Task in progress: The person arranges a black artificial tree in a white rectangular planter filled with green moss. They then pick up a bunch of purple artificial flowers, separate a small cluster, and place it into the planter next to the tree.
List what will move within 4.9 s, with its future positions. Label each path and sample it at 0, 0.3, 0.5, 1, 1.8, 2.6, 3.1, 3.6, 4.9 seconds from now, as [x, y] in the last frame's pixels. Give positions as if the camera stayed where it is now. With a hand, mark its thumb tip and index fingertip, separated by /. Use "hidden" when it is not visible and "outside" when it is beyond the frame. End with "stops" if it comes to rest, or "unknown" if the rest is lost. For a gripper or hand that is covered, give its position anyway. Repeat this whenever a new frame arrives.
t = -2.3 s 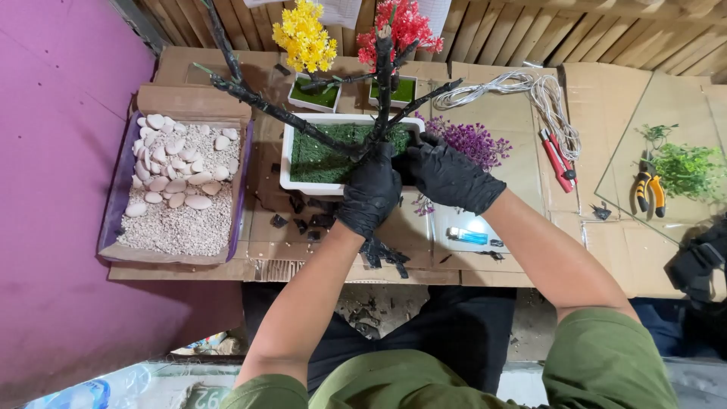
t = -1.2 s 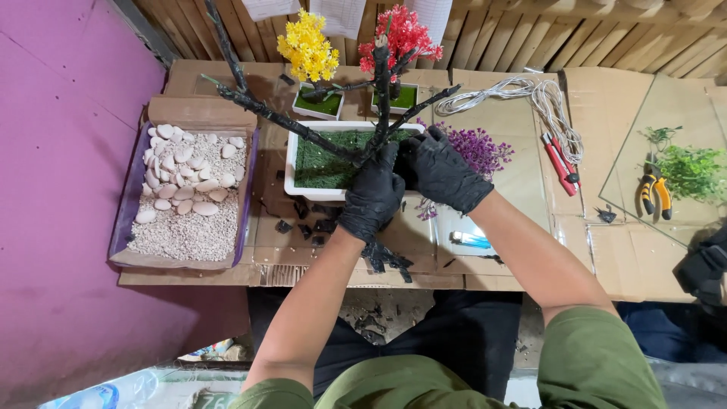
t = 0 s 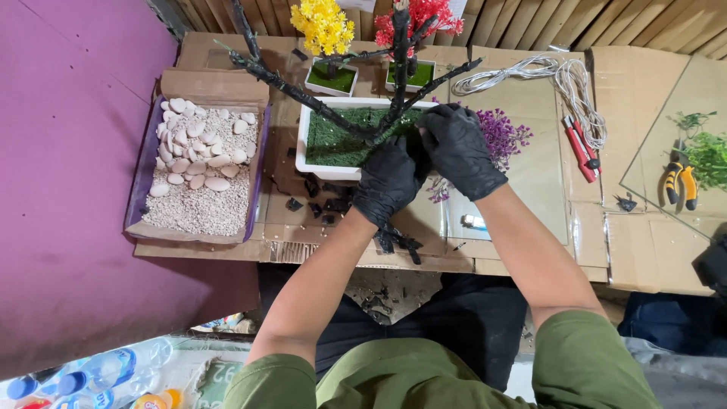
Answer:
white rectangular planter with green moss and black tree: [367, 137] [367, 135] [368, 135] [372, 136] [368, 133] [372, 137] [374, 131] [373, 140] [372, 118]
left hand: [429, 172]/[412, 134] [414, 182]/[405, 167] [410, 176]/[403, 163] [365, 143]/[363, 135] [364, 150]/[351, 133] [331, 130]/[322, 114] [342, 143]/[336, 134] [342, 152]/[333, 140] [350, 132]/[343, 122]
right hand: [418, 134]/[420, 126] [412, 130]/[410, 118] [392, 127]/[396, 109] [373, 142]/[376, 130] [387, 155]/[387, 126] [412, 155]/[418, 142] [416, 144]/[416, 137] [412, 155]/[414, 144] [384, 140]/[372, 109]

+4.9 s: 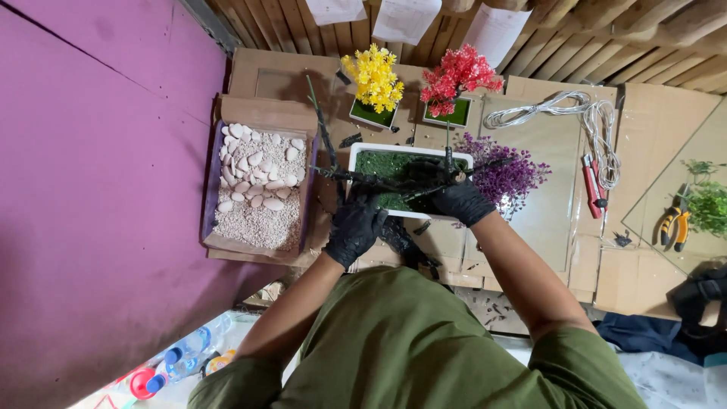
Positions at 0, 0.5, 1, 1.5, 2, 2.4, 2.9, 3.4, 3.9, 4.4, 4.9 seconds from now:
left hand: [393, 204]/[386, 187] [394, 195]/[405, 177] [403, 167]/[395, 167] [419, 178]/[401, 164] [413, 165]/[390, 162] [348, 157]/[351, 157] [373, 175]/[371, 157] [394, 185]/[383, 164] [394, 197]/[402, 175] [394, 200]/[395, 192] [396, 204]/[395, 199]
right hand: [415, 191]/[408, 166] [425, 196]/[418, 176] [428, 188]/[425, 167] [442, 204]/[446, 182] [437, 197]/[439, 168] [435, 202]/[442, 175] [439, 185]/[443, 172] [409, 192]/[420, 165] [412, 192]/[419, 168] [429, 195]/[426, 175] [424, 193]/[419, 179]

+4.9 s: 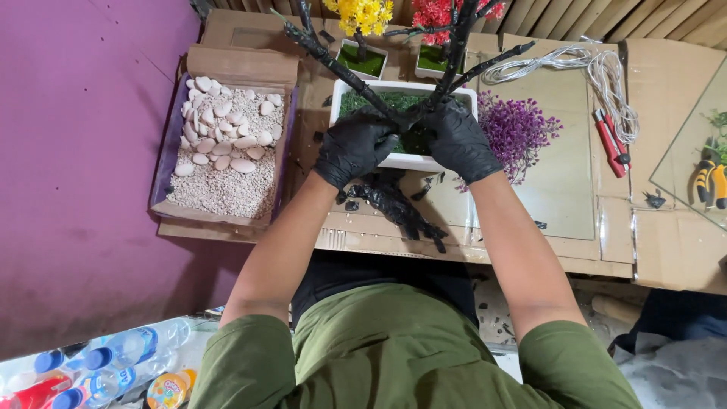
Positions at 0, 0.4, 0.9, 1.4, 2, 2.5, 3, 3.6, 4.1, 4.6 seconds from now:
left hand: [393, 137]/[391, 135] [391, 138]/[388, 136] [382, 136]/[384, 133] [389, 134]/[389, 132] [389, 119]/[382, 117] [384, 121]/[379, 113] [389, 128]/[380, 129] [394, 130]/[388, 119] [395, 130]/[382, 112] [400, 134]/[383, 106]
right hand: [424, 137]/[418, 121] [426, 138]/[422, 120] [429, 138]/[426, 122] [412, 137]/[413, 124] [424, 121]/[426, 109] [422, 128]/[422, 114] [428, 135]/[424, 120] [417, 130]/[419, 112] [420, 136]/[418, 125] [415, 151]/[400, 139]

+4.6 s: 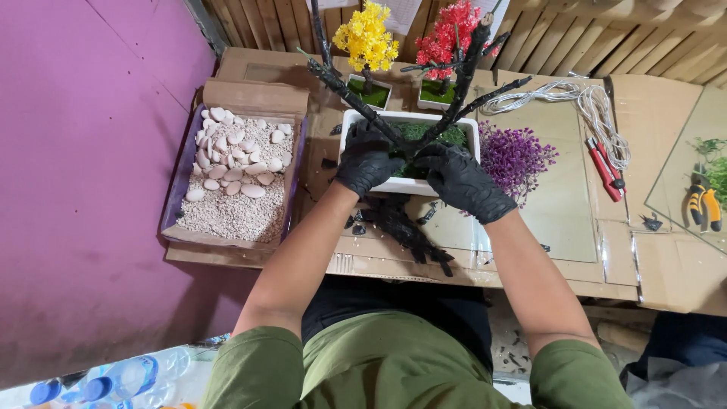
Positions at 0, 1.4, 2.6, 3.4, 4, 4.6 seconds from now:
left hand: [409, 159]/[392, 133] [409, 163]/[390, 133] [411, 163]/[395, 145] [366, 152]/[364, 135] [363, 155]/[360, 133] [371, 156]/[365, 137]
right hand: [424, 174]/[410, 164] [422, 189]/[413, 177] [427, 169]/[423, 153] [427, 170]/[429, 151] stops

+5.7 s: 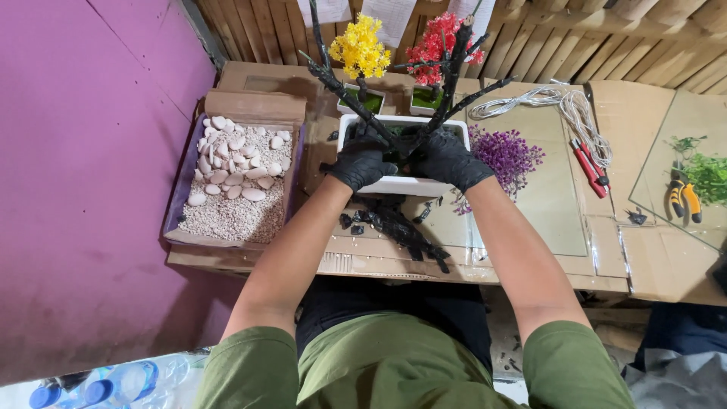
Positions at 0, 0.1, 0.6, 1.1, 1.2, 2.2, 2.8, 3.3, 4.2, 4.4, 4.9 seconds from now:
left hand: [400, 166]/[390, 140] [401, 168]/[390, 145] [401, 167]/[390, 148] [404, 168]/[388, 148] [404, 168]/[387, 148] [380, 145]/[378, 137] stops
right hand: [402, 168]/[409, 151] [400, 169]/[407, 149] [407, 164]/[411, 146] [428, 167]/[420, 154] [427, 171]/[417, 161] [431, 182]/[426, 170] [435, 184]/[423, 173] stops

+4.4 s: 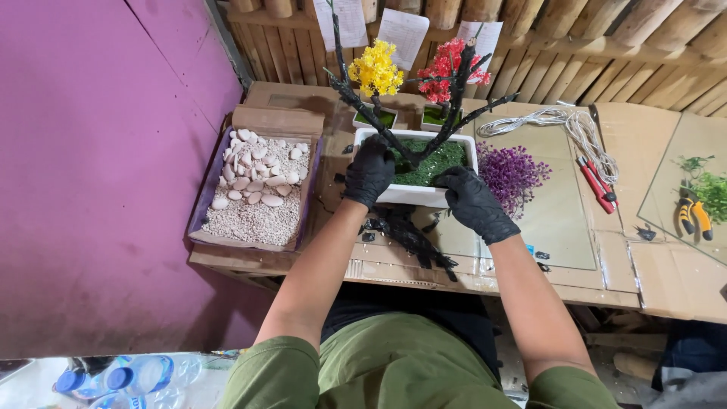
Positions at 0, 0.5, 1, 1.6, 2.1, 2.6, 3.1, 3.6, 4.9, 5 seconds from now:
left hand: [390, 152]/[389, 143] [390, 153]/[389, 145] [393, 154]/[392, 148] [405, 168]/[404, 168] [406, 165]/[403, 168] [404, 156]/[401, 164] [406, 162]/[394, 153] [406, 163]/[394, 156] [364, 150]/[352, 147] [374, 171]/[372, 149]
right hand: [447, 193]/[435, 183] [448, 192]/[435, 183] [446, 192]/[435, 183] [435, 173]/[442, 156] [423, 169]/[430, 160] [427, 167]/[425, 152] [435, 170]/[429, 155] [443, 177]/[443, 159] [459, 174]/[462, 164] [456, 175]/[461, 158]

